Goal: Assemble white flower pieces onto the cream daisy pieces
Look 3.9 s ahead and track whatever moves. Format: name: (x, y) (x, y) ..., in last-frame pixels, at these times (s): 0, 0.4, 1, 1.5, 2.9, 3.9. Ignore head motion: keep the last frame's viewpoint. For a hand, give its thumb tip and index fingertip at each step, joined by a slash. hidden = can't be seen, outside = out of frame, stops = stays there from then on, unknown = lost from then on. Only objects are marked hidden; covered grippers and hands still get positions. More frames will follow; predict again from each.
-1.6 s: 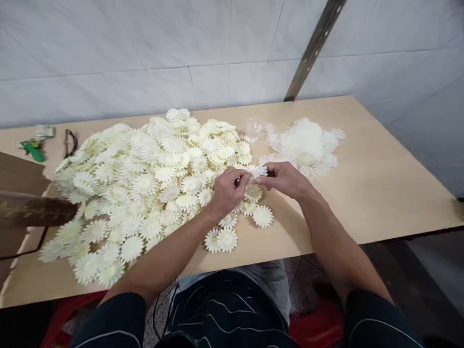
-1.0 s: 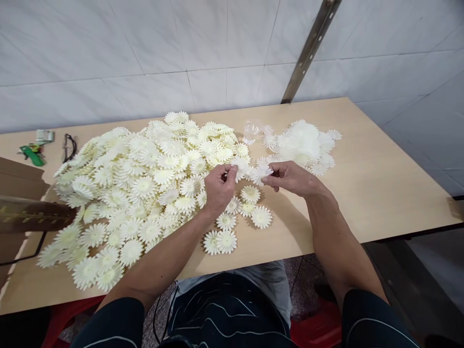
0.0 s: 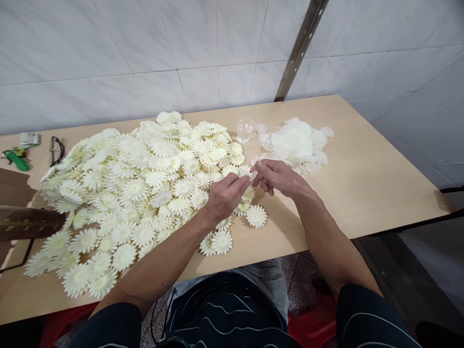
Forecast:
thin white flower piece stack: (249, 175) (236, 174) (240, 170) (243, 173) (245, 176) (245, 170)
left hand: (248, 181)/(250, 180) (239, 173)/(242, 169) (242, 175)/(236, 167) (240, 172)/(238, 170) (242, 168)/(241, 168) (241, 174)/(241, 176)
right hand: (251, 162)/(255, 176) (261, 165)/(264, 159) (240, 172)/(245, 178) (239, 171)/(264, 179) (239, 169)/(258, 182) (239, 177)/(247, 182)

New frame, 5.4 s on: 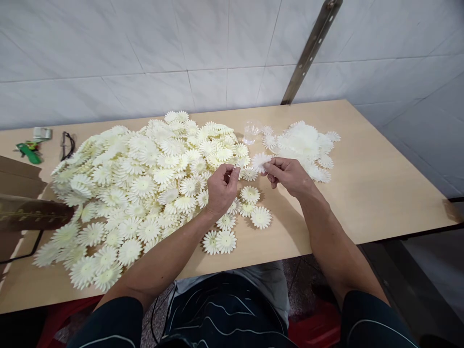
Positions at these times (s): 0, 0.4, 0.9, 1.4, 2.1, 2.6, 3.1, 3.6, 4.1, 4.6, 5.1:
thin white flower piece stack: (239, 171) (239, 169) (249, 174) (253, 172) (249, 175) (251, 173) (250, 173) (248, 177) (251, 173) stops
white flower piece: (261, 163) (304, 151) hidden hidden hidden hidden hidden hidden hidden hidden hidden
left hand: (241, 167)/(236, 173) (243, 168)/(240, 173) (251, 181)/(254, 181) (240, 175)/(246, 171) (250, 172)/(244, 178) (253, 172)/(246, 176) (250, 170)/(243, 176) (247, 167)/(242, 175) (256, 173)/(247, 178) (244, 172)/(244, 174) (244, 172)/(244, 174)
right hand: (259, 164)/(264, 175) (301, 142)/(309, 140) (248, 169)/(256, 183) (248, 166)/(264, 181) (246, 173)/(256, 184) (241, 172)/(261, 185) (242, 176)/(256, 186) (242, 173)/(265, 184) (243, 173)/(260, 186) (245, 178)/(252, 186) (243, 170)/(258, 184)

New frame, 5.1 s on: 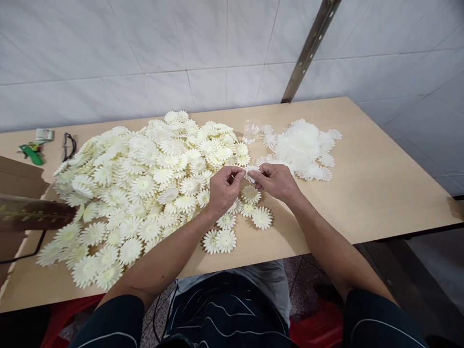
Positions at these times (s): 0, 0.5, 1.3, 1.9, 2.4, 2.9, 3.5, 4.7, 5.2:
right hand: (243, 169)/(259, 183) (242, 173)/(257, 183) (250, 171)/(251, 181) (251, 177)/(252, 183) (255, 177)/(256, 184) (254, 177)/(253, 184) (258, 177)/(256, 183) (246, 171)/(249, 178) (246, 171)/(249, 176)

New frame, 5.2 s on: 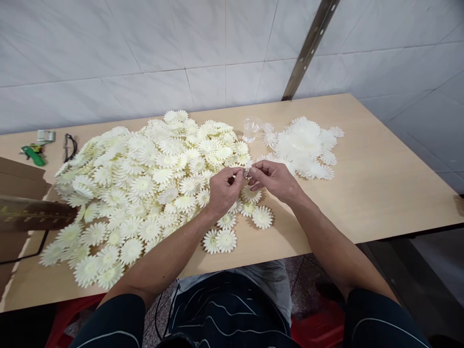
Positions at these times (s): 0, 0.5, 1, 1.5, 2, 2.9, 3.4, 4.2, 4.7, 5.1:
white flower piece: hidden hidden hidden hidden hidden (263, 161) (306, 147) hidden hidden hidden
left hand: (241, 171)/(246, 172) (243, 171)/(247, 173) (241, 169)/(243, 171) (252, 177)/(250, 169) (243, 170)/(243, 175) (239, 165)/(236, 170) (242, 167)/(239, 172) (244, 178)/(256, 176) (234, 176)/(247, 170) (244, 167)/(246, 168)
right hand: (245, 170)/(249, 175) (243, 172)/(251, 174) (249, 172)/(255, 174) (247, 172)/(251, 175) (245, 175)/(252, 180) (264, 157)/(268, 169) (314, 140)/(313, 150) (251, 169)/(260, 179) (251, 161)/(267, 177) (250, 163)/(263, 179)

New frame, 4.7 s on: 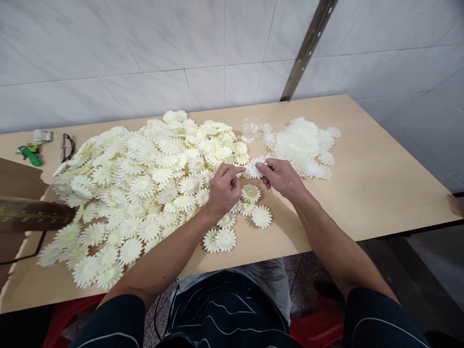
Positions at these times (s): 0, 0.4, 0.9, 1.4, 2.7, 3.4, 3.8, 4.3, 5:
left hand: (233, 176)/(246, 170) (243, 166)/(245, 168) (247, 170)/(242, 177) (245, 169)/(243, 178) (240, 167)/(240, 177) (244, 167)/(244, 178) (247, 169)/(246, 177) (245, 168)/(245, 176) (260, 179)/(251, 183)
right hand: (250, 161)/(265, 177) (249, 162)/(262, 179) (244, 171)/(253, 181) (241, 170)/(259, 181) (253, 168)/(258, 175) (249, 165)/(261, 179) (245, 170)/(252, 175) (253, 162)/(253, 173) (247, 164)/(270, 180)

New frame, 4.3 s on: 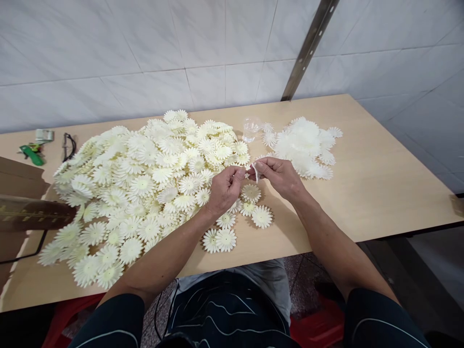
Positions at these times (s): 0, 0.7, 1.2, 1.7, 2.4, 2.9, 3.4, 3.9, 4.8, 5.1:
thin white flower piece stack: (254, 173) (259, 177) (252, 171) (258, 173) (326, 141) hidden hidden hidden hidden hidden
cream daisy piece: (251, 193) (251, 193) (251, 193) (251, 193) (251, 193) (246, 181) (248, 195) hidden hidden hidden
cream daisy piece: (262, 217) (262, 217) (262, 217) (262, 217) (262, 217) (262, 217) (262, 217) (255, 201) (223, 160) (223, 162)
small translucent flower piece: hidden hidden hidden hidden (263, 162) (258, 163) (260, 162) (259, 163) (250, 129) (247, 131)
left hand: (246, 168)/(246, 176) (260, 179)/(251, 183) (250, 171)/(245, 177) (246, 168)/(244, 177) (256, 193)/(257, 183) (248, 182)/(251, 174) (259, 195)/(260, 189) (262, 206)/(267, 197) (237, 153)/(230, 161) (233, 154)/(229, 160)
right hand: (253, 162)/(254, 173) (248, 164)/(271, 180) (252, 170)/(256, 176) (254, 161)/(268, 181) (322, 135)/(324, 134) (265, 162)/(260, 165) (266, 160)/(262, 164) (265, 160)/(262, 163) (257, 124)/(254, 128) (243, 139)/(243, 137)

